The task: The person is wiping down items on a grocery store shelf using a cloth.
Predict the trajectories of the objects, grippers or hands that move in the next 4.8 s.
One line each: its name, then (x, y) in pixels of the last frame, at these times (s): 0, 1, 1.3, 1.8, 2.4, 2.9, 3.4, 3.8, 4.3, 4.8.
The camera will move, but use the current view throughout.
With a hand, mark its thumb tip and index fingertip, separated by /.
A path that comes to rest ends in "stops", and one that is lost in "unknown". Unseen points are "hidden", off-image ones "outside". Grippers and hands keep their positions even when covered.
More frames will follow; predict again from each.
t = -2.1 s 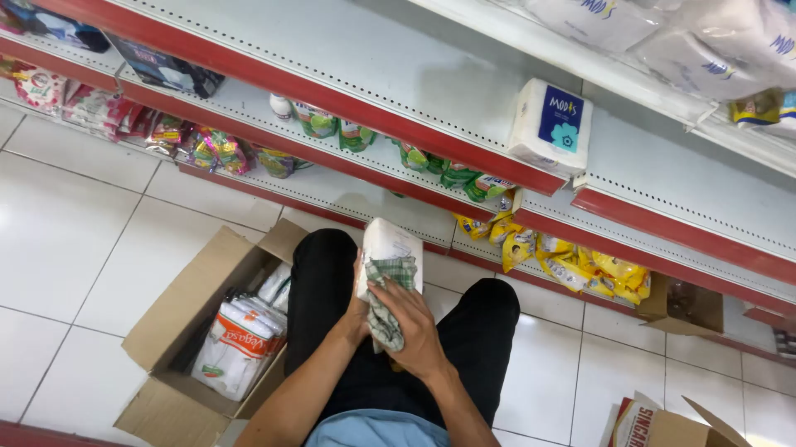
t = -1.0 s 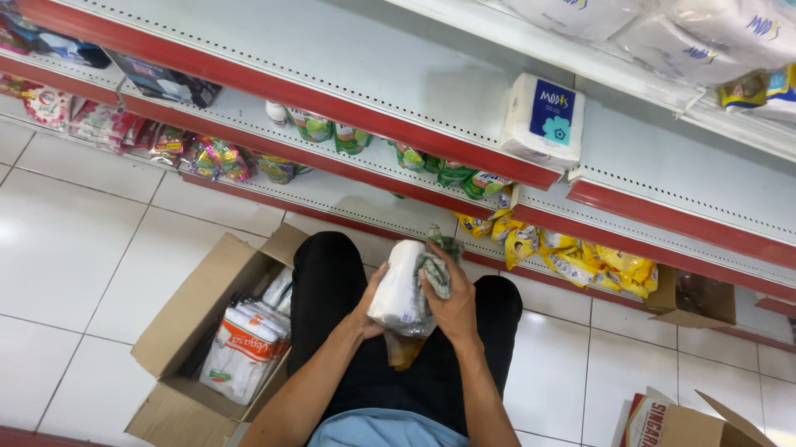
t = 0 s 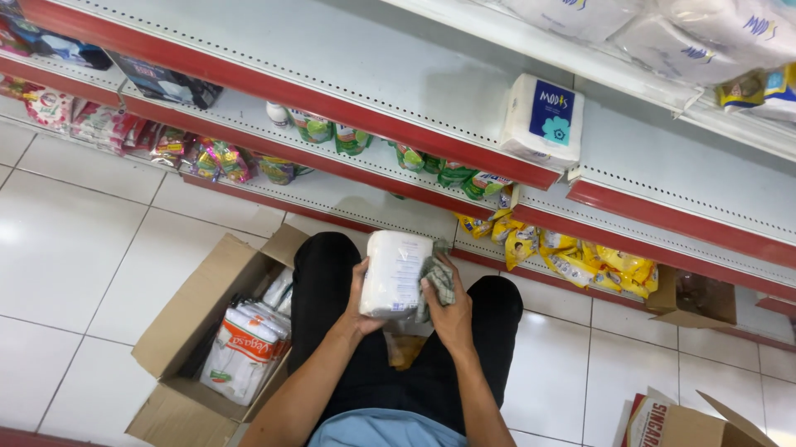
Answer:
green checkered cloth: (438, 279) (446, 307) (461, 301) (467, 317) (450, 294) (423, 305) (472, 304) (459, 326) (479, 321) (486, 313)
white Modis tissue pack: (396, 274) (403, 264) (413, 283) (410, 283) (410, 292) (409, 285) (416, 292) (409, 287) (426, 285) (454, 220)
left hand: (366, 257)/(405, 256) (395, 261)/(391, 245) (407, 280)/(402, 255) (396, 274)/(401, 262) (386, 272)/(419, 277) (376, 261)/(417, 270) (380, 269)/(420, 271) (372, 261)/(413, 264) (409, 284)/(404, 257) (431, 237)/(421, 196)
right hand: (423, 281)/(438, 254) (439, 298)/(438, 286) (458, 285)/(456, 271) (465, 293)/(451, 273) (441, 296)/(450, 269) (401, 332)/(404, 291) (470, 287)/(464, 268) (457, 308)/(449, 293) (470, 306)/(472, 289) (504, 304)/(496, 294)

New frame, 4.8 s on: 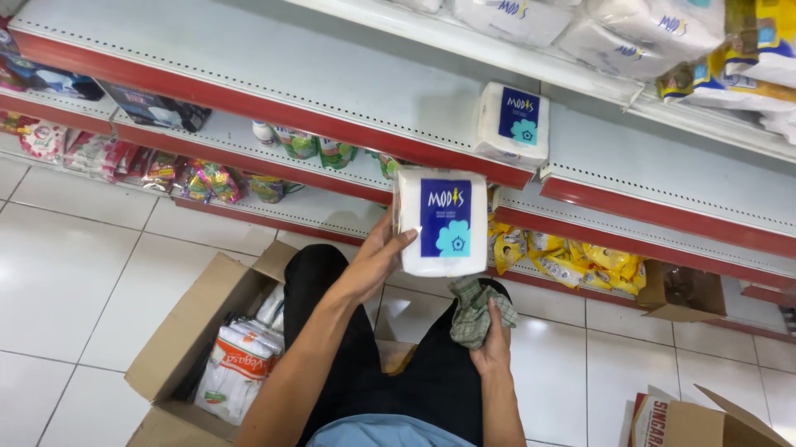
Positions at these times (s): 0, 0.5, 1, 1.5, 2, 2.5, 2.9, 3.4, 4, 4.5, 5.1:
green checkered cloth: (476, 310) (471, 307) (473, 307) (472, 308) (464, 309) (453, 304) (439, 297) (438, 294) (413, 294) (466, 316) (468, 301)
white Modis tissue pack: (442, 222) (509, 112) (521, 103) (523, 106) (523, 118) stops
white Modis tissue pack: hidden hidden hidden hidden hidden hidden hidden (264, 291) (298, 255) (416, 282) (397, 312)
left hand: (415, 233)/(406, 196) (496, 105)/(494, 107) (507, 91)/(499, 98) (500, 88)/(488, 86) (303, 212)/(312, 206) (258, 309)/(246, 305) (265, 302)/(254, 291) (254, 306)/(250, 300) (267, 281)/(269, 270) (378, 288)/(380, 282) (353, 282)/(412, 288)
right hand: (492, 300)/(485, 291) (483, 294)/(477, 286) (480, 295)/(471, 288) (481, 296)/(473, 290) (476, 297)/(471, 290) (462, 290)/(458, 283) (444, 282)/(443, 277) (443, 281)/(441, 275) (420, 278)/(417, 265) (447, 306)/(452, 273) (447, 310)/(449, 271)

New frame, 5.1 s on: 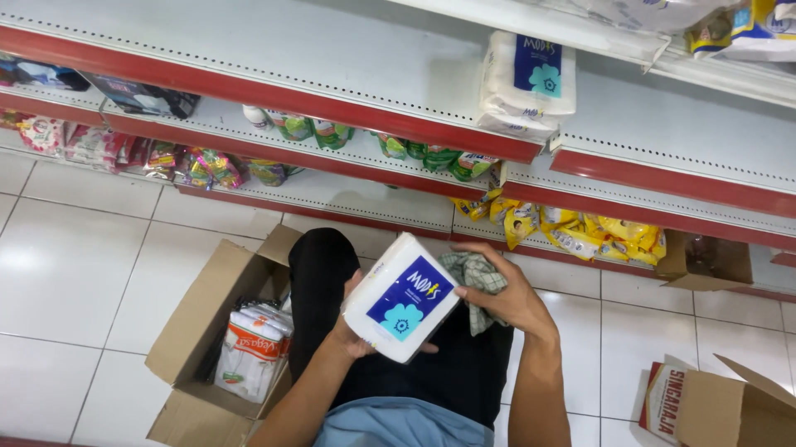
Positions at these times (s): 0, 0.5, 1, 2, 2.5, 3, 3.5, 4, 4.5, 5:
green checkered cloth: (476, 283) (436, 267) (411, 286) (465, 277) (463, 273) (470, 282) (492, 279) (435, 293) (443, 294) (474, 270)
white Modis tissue pack: (402, 298) (406, 292) (407, 280) (400, 277) (395, 284) (409, 278) (406, 259) (399, 276) (410, 267) (412, 278)
left hand: (355, 268)/(417, 272) (376, 269)/(422, 269) (381, 274)/(419, 274) (364, 267)/(404, 261) (354, 273)/(400, 263) (401, 280)/(395, 244) (399, 284)/(386, 244) (408, 296)/(400, 254) (410, 294)/(397, 255) (402, 304)/(397, 265)
right hand: (454, 294)/(455, 252) (400, 299)/(429, 238) (392, 311)/(412, 255) (443, 297)/(458, 256) (443, 286)/(460, 256) (448, 287)/(466, 249) (471, 291)/(488, 262) (414, 317)/(428, 268) (412, 324)/(418, 285) (451, 298)/(455, 259)

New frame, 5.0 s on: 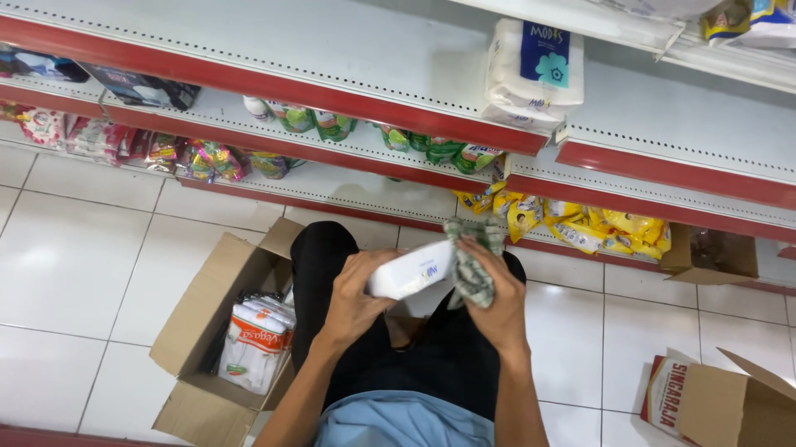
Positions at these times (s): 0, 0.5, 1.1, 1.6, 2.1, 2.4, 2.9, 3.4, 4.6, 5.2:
green checkered cloth: (474, 261) (455, 286) (437, 264) (436, 257) (444, 277) (385, 295) (435, 283) (451, 269) (471, 297) (499, 285)
white Modis tissue pack: (412, 269) (415, 282) (400, 296) (398, 295) (375, 263) (373, 252) (351, 253) (381, 270) (428, 269) (418, 160)
left hand: (401, 295)/(397, 256) (386, 252)/(408, 241) (382, 261)/(422, 262) (371, 257)/(414, 258) (331, 235)/(380, 224) (328, 245)/(369, 225) (301, 247)/(341, 218) (332, 241)/(386, 223) (403, 267)/(395, 227) (389, 176)/(366, 132)
right hand: (451, 289)/(454, 250) (450, 290)/(451, 253) (418, 291)/(428, 244) (415, 291)/(422, 239) (425, 305)/(425, 264) (376, 333)/(361, 300) (409, 312)/(411, 275) (443, 274)/(435, 257) (461, 287)/(453, 270) (522, 279)/(504, 267)

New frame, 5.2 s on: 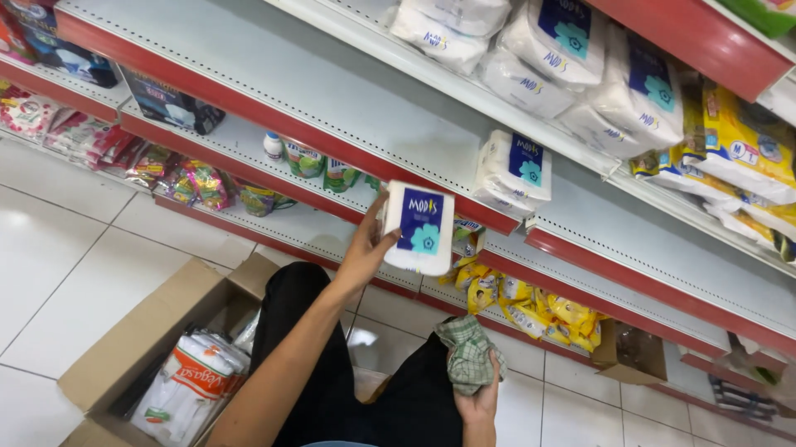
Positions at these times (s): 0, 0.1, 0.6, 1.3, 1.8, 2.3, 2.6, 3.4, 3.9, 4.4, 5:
green checkered cloth: (469, 354) (466, 352) (465, 351) (467, 351) (465, 351) (463, 350) (463, 349) (440, 344) (443, 341) (411, 328) (457, 341)
white Modis tissue pack: (418, 227) (419, 194) (447, 157) (450, 151) (455, 150) (451, 155) stops
white Modis tissue pack: hidden hidden hidden hidden hidden hidden hidden (259, 329) (240, 325) (324, 283) (412, 309)
left hand: (400, 234)/(384, 195) (404, 200)/(385, 159) (427, 147)/(421, 124) (452, 170)/(421, 114) (454, 182)/(431, 125) (449, 174)/(415, 122) (320, 241)/(310, 226) (257, 340)/(249, 328) (226, 346)/(230, 342) (276, 287)/(284, 281) (368, 289)/(388, 291)
right hand: (491, 350)/(474, 337) (490, 352)/(474, 338) (490, 351)/(474, 336) (491, 350)/(476, 337) (489, 350)/(475, 336) (486, 350)/(472, 337) (486, 347)/(470, 333) (458, 335)/(448, 326) (463, 331)/(451, 323) (431, 312)/(418, 307) (433, 335)/(442, 313)

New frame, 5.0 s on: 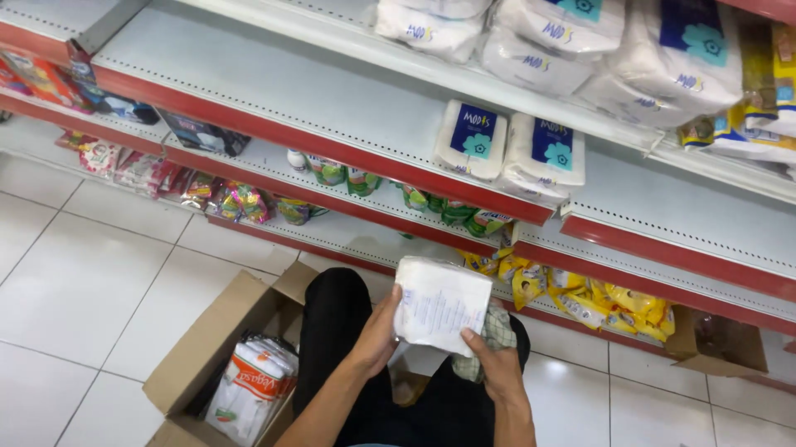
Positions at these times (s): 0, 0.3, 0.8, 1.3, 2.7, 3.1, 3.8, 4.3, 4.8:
green checkered cloth: (491, 335) (497, 344) (510, 336) (503, 325) (427, 380) (430, 378) (459, 298) (448, 300) (430, 312)
white Modis tissue pack: (442, 304) (440, 319) (457, 313) (419, 305) (406, 292) (400, 290) (412, 329) (415, 332) (415, 339)
left hand: (393, 288)/(416, 287) (403, 302)/(418, 302) (450, 349)/(423, 265) (419, 298)/(410, 270) (350, 286)/(376, 240) (347, 287)/(379, 251) (392, 286)/(437, 288) (395, 295)/(434, 302) (403, 306)/(436, 316)
right hand: (465, 331)/(475, 307) (473, 341)/(475, 314) (479, 332)/(488, 306) (491, 328)/(499, 293) (417, 357)/(411, 347) (416, 355)/(410, 350) (421, 322)/(457, 280) (421, 323)/(441, 278) (403, 341)/(416, 297)

